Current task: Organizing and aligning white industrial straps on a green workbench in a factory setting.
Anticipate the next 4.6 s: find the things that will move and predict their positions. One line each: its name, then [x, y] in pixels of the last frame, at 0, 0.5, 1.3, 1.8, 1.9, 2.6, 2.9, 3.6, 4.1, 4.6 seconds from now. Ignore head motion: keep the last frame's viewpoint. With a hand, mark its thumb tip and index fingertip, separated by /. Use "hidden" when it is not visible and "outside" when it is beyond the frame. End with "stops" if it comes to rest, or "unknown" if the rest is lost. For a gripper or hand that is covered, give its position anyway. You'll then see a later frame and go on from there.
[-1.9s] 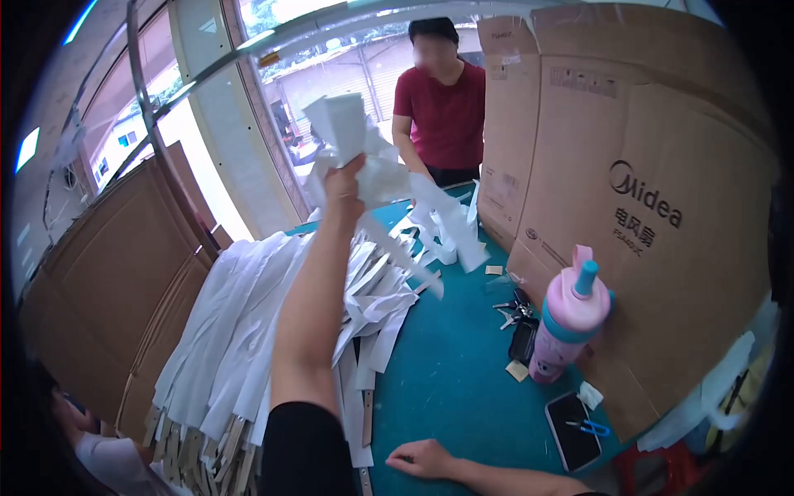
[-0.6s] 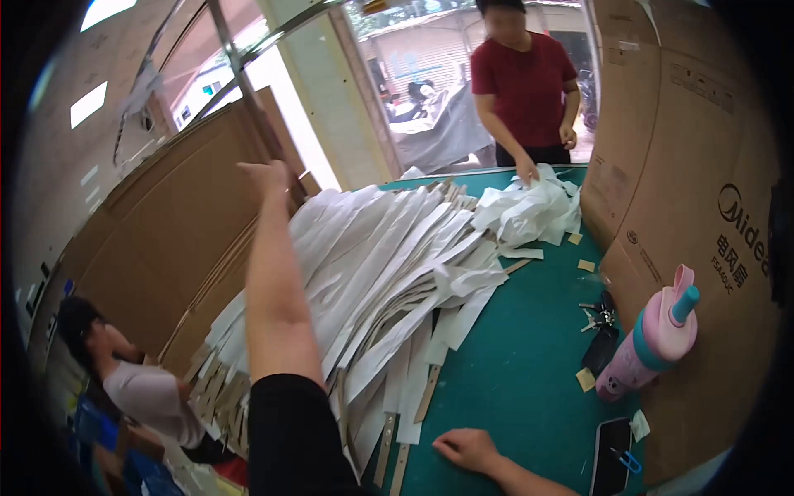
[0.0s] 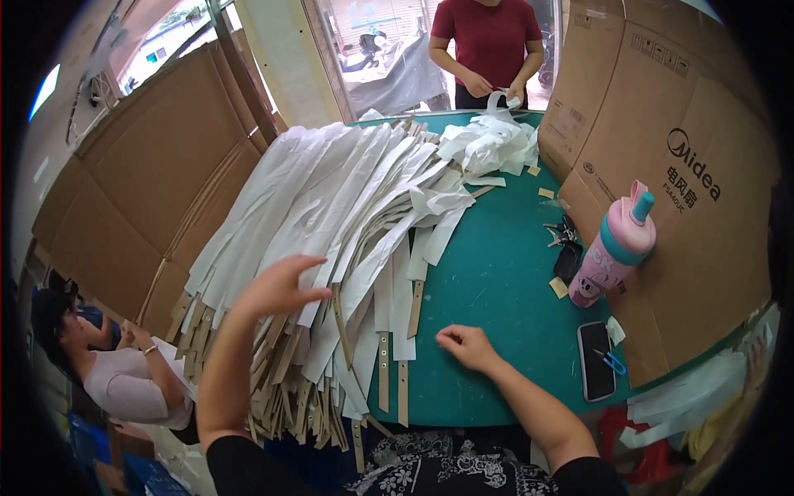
long white paper strip: [432, 205] [432, 205] [477, 189] [486, 194] [504, 178] [499, 148] [482, 153] hidden hidden hidden
left hand: [325, 295]/[323, 261] [343, 350]/[344, 314] [369, 333]/[355, 322] [377, 318]/[374, 289] [379, 319]/[377, 291] [383, 323]/[383, 296] [388, 316]/[385, 283] [405, 306]/[397, 271] [373, 236]/[375, 244] [415, 299]/[395, 272]
right hand: [440, 339]/[439, 338] [419, 268]/[440, 243] [495, 247]/[505, 228] [520, 134]/[525, 140] [526, 99]/[530, 102] [506, 167]/[511, 168] [450, 247]/[455, 254] [431, 314]/[438, 300] [413, 263]/[422, 245] [401, 327]/[404, 302]

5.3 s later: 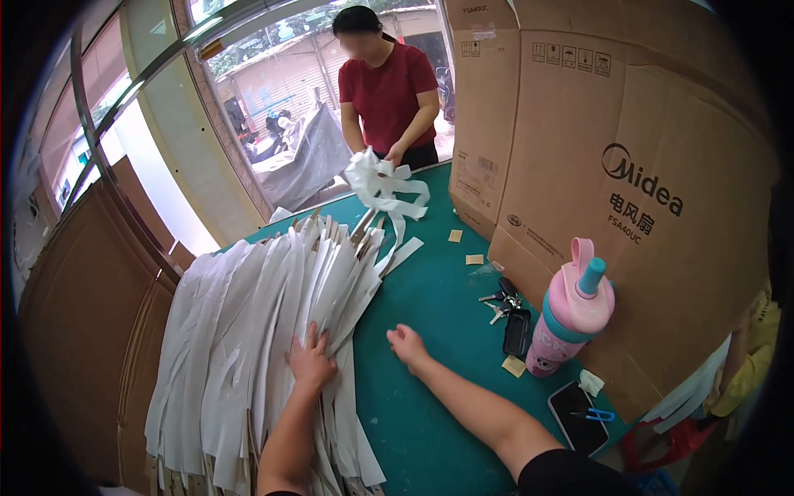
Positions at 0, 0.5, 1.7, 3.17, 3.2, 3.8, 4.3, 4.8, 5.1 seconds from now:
short white paper strip: [402, 255] [404, 249] [435, 240] [412, 213] stops
left hand: [330, 365]/[327, 334] [322, 366]/[320, 334] [318, 369]/[322, 337] [324, 368]/[325, 338] [325, 369]/[325, 339] [354, 374]/[331, 330] outside/[421, 469] outside outside
right hand: [386, 332]/[392, 326] [390, 274]/[393, 250] [409, 228]/[417, 227] [403, 219]/[408, 216] [399, 228]/[404, 225] [372, 403]/[375, 389] [525, 450]/[530, 432] [529, 473]/[527, 460] [509, 403]/[507, 379]

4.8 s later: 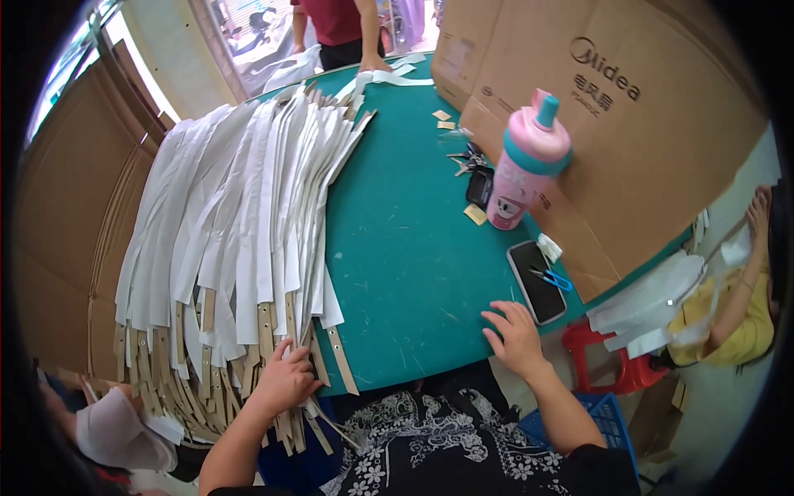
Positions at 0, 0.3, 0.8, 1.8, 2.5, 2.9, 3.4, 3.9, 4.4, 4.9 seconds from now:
left hand: [318, 385]/[307, 381] [357, 397]/[362, 368] [322, 402]/[316, 389] [362, 366]/[357, 343] [412, 433]/[404, 423] [392, 359]/[368, 330] [380, 348]/[363, 319] [386, 353]/[370, 325] [389, 351]/[373, 324] [392, 351]/[377, 324]
right hand: [490, 333]/[488, 315] [472, 249]/[471, 226] [381, 277]/[370, 260] [481, 395]/[469, 388] [573, 396]/[568, 384] [613, 262]/[588, 225] [492, 354]/[469, 319] [476, 371]/[451, 336] [477, 362]/[456, 336] [479, 363]/[458, 338]

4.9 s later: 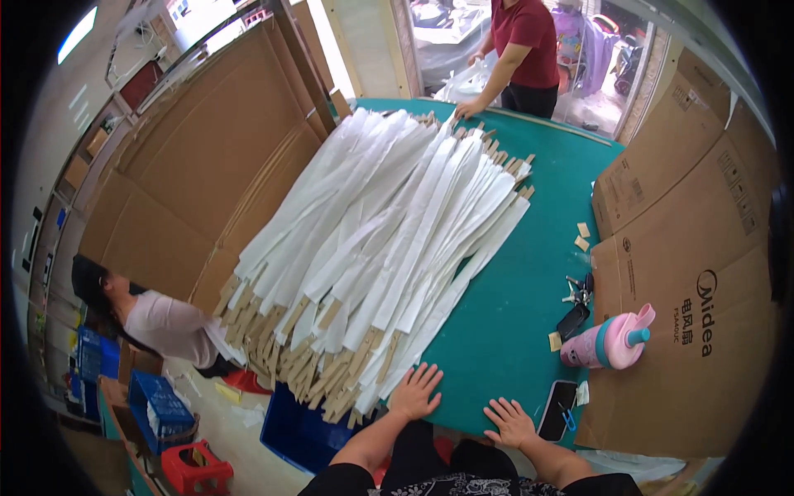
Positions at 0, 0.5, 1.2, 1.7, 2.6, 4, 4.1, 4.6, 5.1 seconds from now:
tan strap in white sleeve: hidden [476, 269] [476, 269] [478, 278] [535, 298] [541, 243] stops
tan strap in white sleeve: hidden hidden hidden hidden [461, 279] [533, 266] [527, 267] [539, 274] [537, 257]
tan strap in white sleeve: hidden hidden hidden hidden [476, 286] [476, 286] [476, 286] [457, 294] [501, 281]
left hand: [439, 395]/[441, 372] [429, 385]/[434, 369] [413, 372]/[403, 343] [428, 369]/[417, 352] [414, 354]/[415, 358] [470, 370]/[469, 356] [471, 372]/[470, 358] [441, 363]/[432, 342] [469, 366]/[451, 350]
right hand: [486, 434]/[486, 410] [471, 426]/[478, 404] [453, 412]/[459, 407] [491, 410]/[493, 407] [515, 338]/[527, 332] [521, 339]/[537, 336] [515, 348]/[532, 344] [518, 352]/[530, 327] [507, 323]/[505, 329]

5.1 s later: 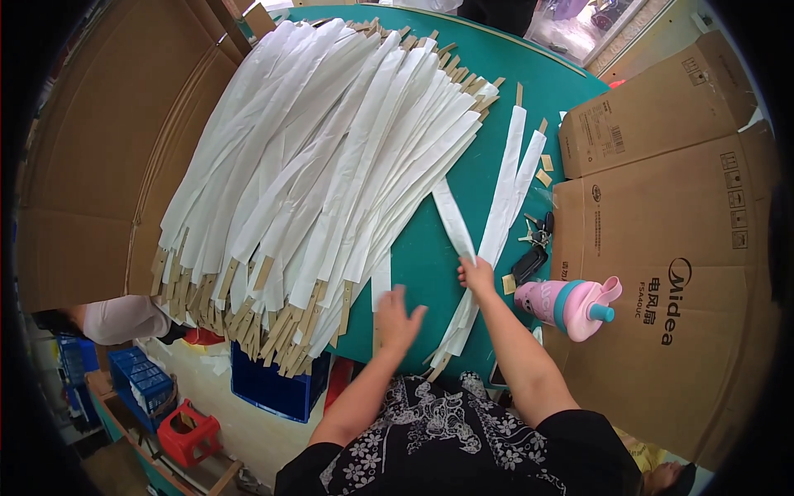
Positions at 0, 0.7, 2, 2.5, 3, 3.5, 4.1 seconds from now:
tan strap in white sleeve: [381, 275] [433, 248] stops
tan strap in white sleeve: hidden hidden [456, 190] [464, 190] [466, 187] [464, 184] [476, 185]
tan strap in white sleeve: hidden hidden [370, 204] [449, 185] [453, 183] [448, 181] [462, 180]
tan strap in white sleeve: hidden hidden hidden hidden [388, 193] [395, 196] [455, 194]
left hand: [420, 307]/[400, 289] [441, 305]/[439, 292] [357, 274]/[347, 260] [432, 289]/[417, 269] [378, 246]/[366, 237] [384, 242]/[378, 244] [445, 296]/[440, 289]
right hand: [460, 258]/[458, 263] [443, 273]/[443, 278] [454, 271]/[444, 277] [448, 277]/[445, 281] [445, 278]/[445, 279] [453, 285]/[463, 273] [455, 276]/[481, 264]

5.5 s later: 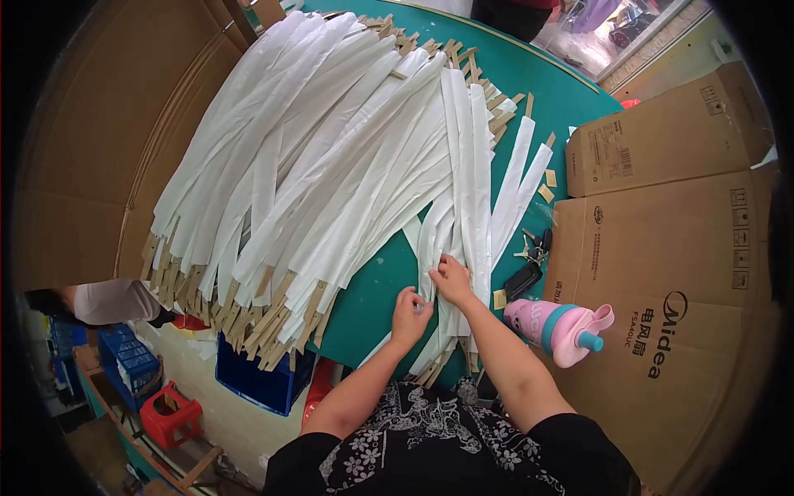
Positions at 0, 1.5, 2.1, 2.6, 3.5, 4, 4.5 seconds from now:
tan strap in white sleeve: hidden hidden [404, 245] [408, 232] [432, 224] hidden hidden
tan strap in white sleeve: hidden hidden hidden hidden [389, 224] [408, 243] [436, 220]
tan strap in white sleeve: hidden hidden hidden hidden hidden [387, 235] [429, 228]
left hand: [429, 304]/[418, 299] [369, 278]/[357, 267] [408, 304]/[402, 292] [419, 302]/[420, 289] [380, 296]/[374, 296] [381, 291]/[376, 286] [427, 309]/[419, 299]
right hand: [426, 273]/[431, 274] [416, 255]/[416, 271] [404, 257]/[414, 265] [404, 263]/[400, 247] [417, 266]/[425, 262] [417, 239]/[411, 264] [418, 277]/[420, 271]

